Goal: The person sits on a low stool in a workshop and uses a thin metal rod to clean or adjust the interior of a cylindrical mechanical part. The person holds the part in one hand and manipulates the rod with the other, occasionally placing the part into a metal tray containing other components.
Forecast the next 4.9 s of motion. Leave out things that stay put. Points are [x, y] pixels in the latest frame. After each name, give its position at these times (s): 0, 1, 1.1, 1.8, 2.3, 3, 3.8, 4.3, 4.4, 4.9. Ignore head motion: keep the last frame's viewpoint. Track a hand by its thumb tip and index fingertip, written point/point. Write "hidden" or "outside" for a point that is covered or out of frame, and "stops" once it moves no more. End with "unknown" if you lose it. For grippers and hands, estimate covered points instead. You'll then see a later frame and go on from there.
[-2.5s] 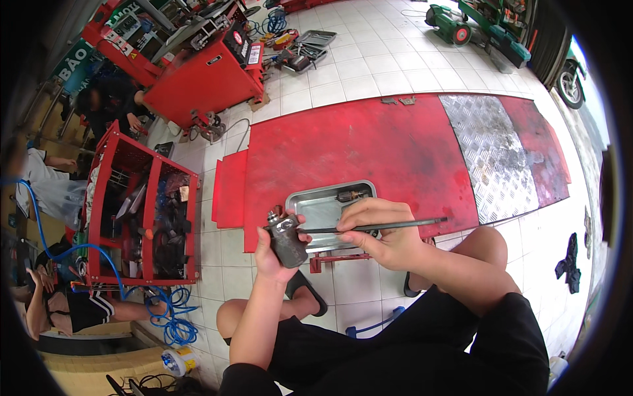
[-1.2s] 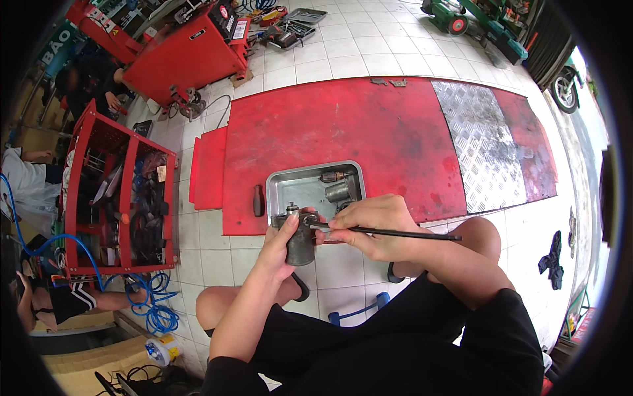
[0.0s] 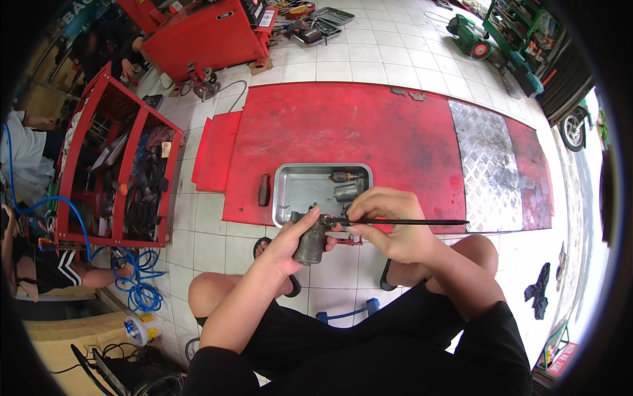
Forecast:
grey cylindrical starter motor: [311, 241] [281, 211] [281, 211] [276, 217] [273, 217] [272, 217] [270, 216] [261, 214] [259, 213] [255, 213]
thin black metal rod: [398, 222] [346, 183] [344, 183] [336, 180] [333, 182] [332, 183] [331, 182] [328, 189] [331, 186] [337, 187]
left hand: [313, 207]/[328, 218] [283, 184]/[291, 191] [282, 184]/[289, 192] [274, 189]/[281, 196] [272, 188]/[279, 196] [271, 188]/[278, 197] [270, 188]/[276, 197] [258, 186]/[263, 195] [255, 185]/[262, 195] [248, 181]/[259, 190]
right hand: [357, 223]/[358, 215] [326, 175]/[327, 171] [323, 177]/[326, 170] [319, 173]/[315, 179] [315, 180]/[313, 185] [317, 188]/[313, 185] [318, 185]/[312, 177] [313, 193]/[312, 190] [320, 186]/[320, 185] [325, 188]/[327, 188]

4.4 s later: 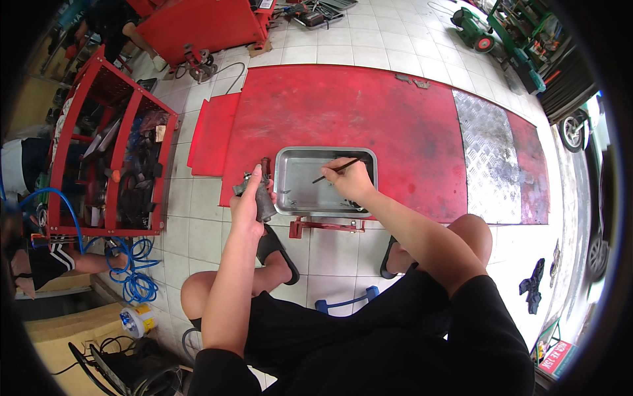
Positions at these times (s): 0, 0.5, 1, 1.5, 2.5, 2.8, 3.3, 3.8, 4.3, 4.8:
grey cylindrical starter motor: [261, 198] [257, 197] [248, 201] [245, 202] [264, 204] [270, 205] [279, 212] [263, 214] [268, 211] [272, 217]
thin black metal rod: [335, 170] [340, 172] [326, 180] [315, 177] [360, 191] [358, 186] [366, 211] [351, 212] [354, 209] [357, 227]
left hand: [258, 167]/[264, 178] [251, 164]/[262, 173] [238, 166]/[251, 175] [229, 171]/[251, 175] [233, 182]/[271, 169] [272, 191]/[281, 176] [282, 195]/[297, 185] [258, 191]/[275, 186] [262, 185]/[281, 187] [272, 194]/[290, 196]
right hand: [324, 171]/[324, 169] [328, 172]/[330, 173] [314, 183]/[316, 181] [303, 179]/[304, 180] [396, 182]/[371, 189] [380, 165]/[363, 186] [369, 195]/[356, 206] [333, 210]/[325, 199] [324, 209]/[326, 205] [330, 230]/[331, 222]

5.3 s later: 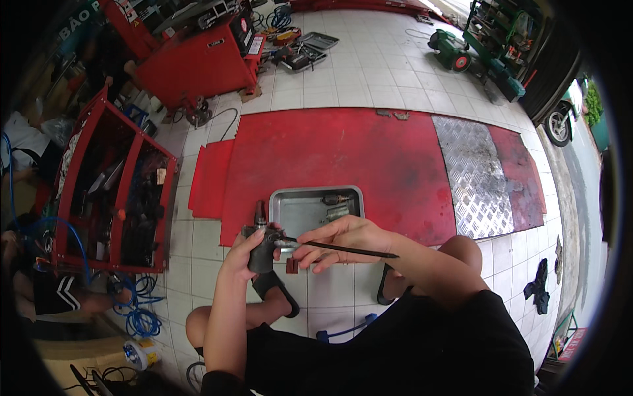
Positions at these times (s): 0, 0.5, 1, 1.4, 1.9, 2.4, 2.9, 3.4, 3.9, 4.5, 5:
grey cylindrical starter motor: [262, 250] [264, 254] [269, 249] [271, 250] [274, 246] [275, 247] [259, 243] [260, 242] [262, 241] stops
thin black metal rod: [339, 247] [337, 276] [311, 252] [342, 276] [338, 281] [337, 272] [328, 260] [317, 250] [338, 261] [318, 250] [320, 250]
left hand: [260, 230]/[275, 226] [271, 247]/[282, 235] [276, 249]/[285, 232] [282, 261]/[284, 235] [280, 250]/[289, 235] [280, 250]/[286, 232] [251, 239]/[266, 219] [255, 239]/[271, 220] [267, 244]/[274, 222] [278, 247]/[279, 225] [281, 247]/[282, 225]
right hand: [328, 246]/[300, 239] [310, 259]/[296, 269] [323, 259]/[311, 250] [304, 261]/[307, 273] [316, 269]/[291, 264] [309, 259]/[297, 264] [312, 252]/[305, 263] [323, 255]/[321, 265] [322, 250]/[319, 272] [323, 259]/[333, 255] [325, 259]/[330, 257]

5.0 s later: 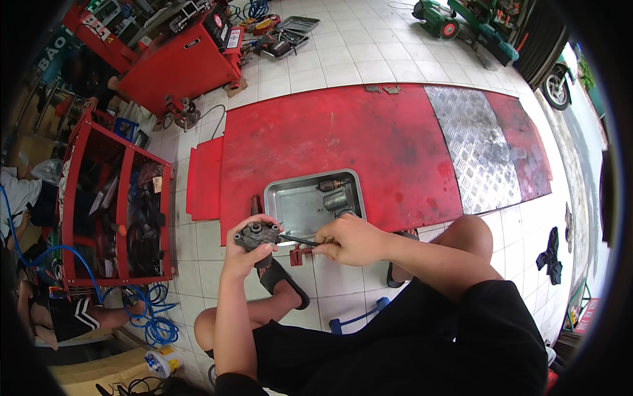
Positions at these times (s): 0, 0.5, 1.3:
thin black metal rod: [315, 244] [324, 240] [334, 226]
left hand: [272, 247]/[273, 223] [275, 242]/[272, 218] [284, 239]/[278, 218]
right hand: [320, 253]/[327, 249] [313, 250]/[314, 244] [328, 233]/[321, 225]

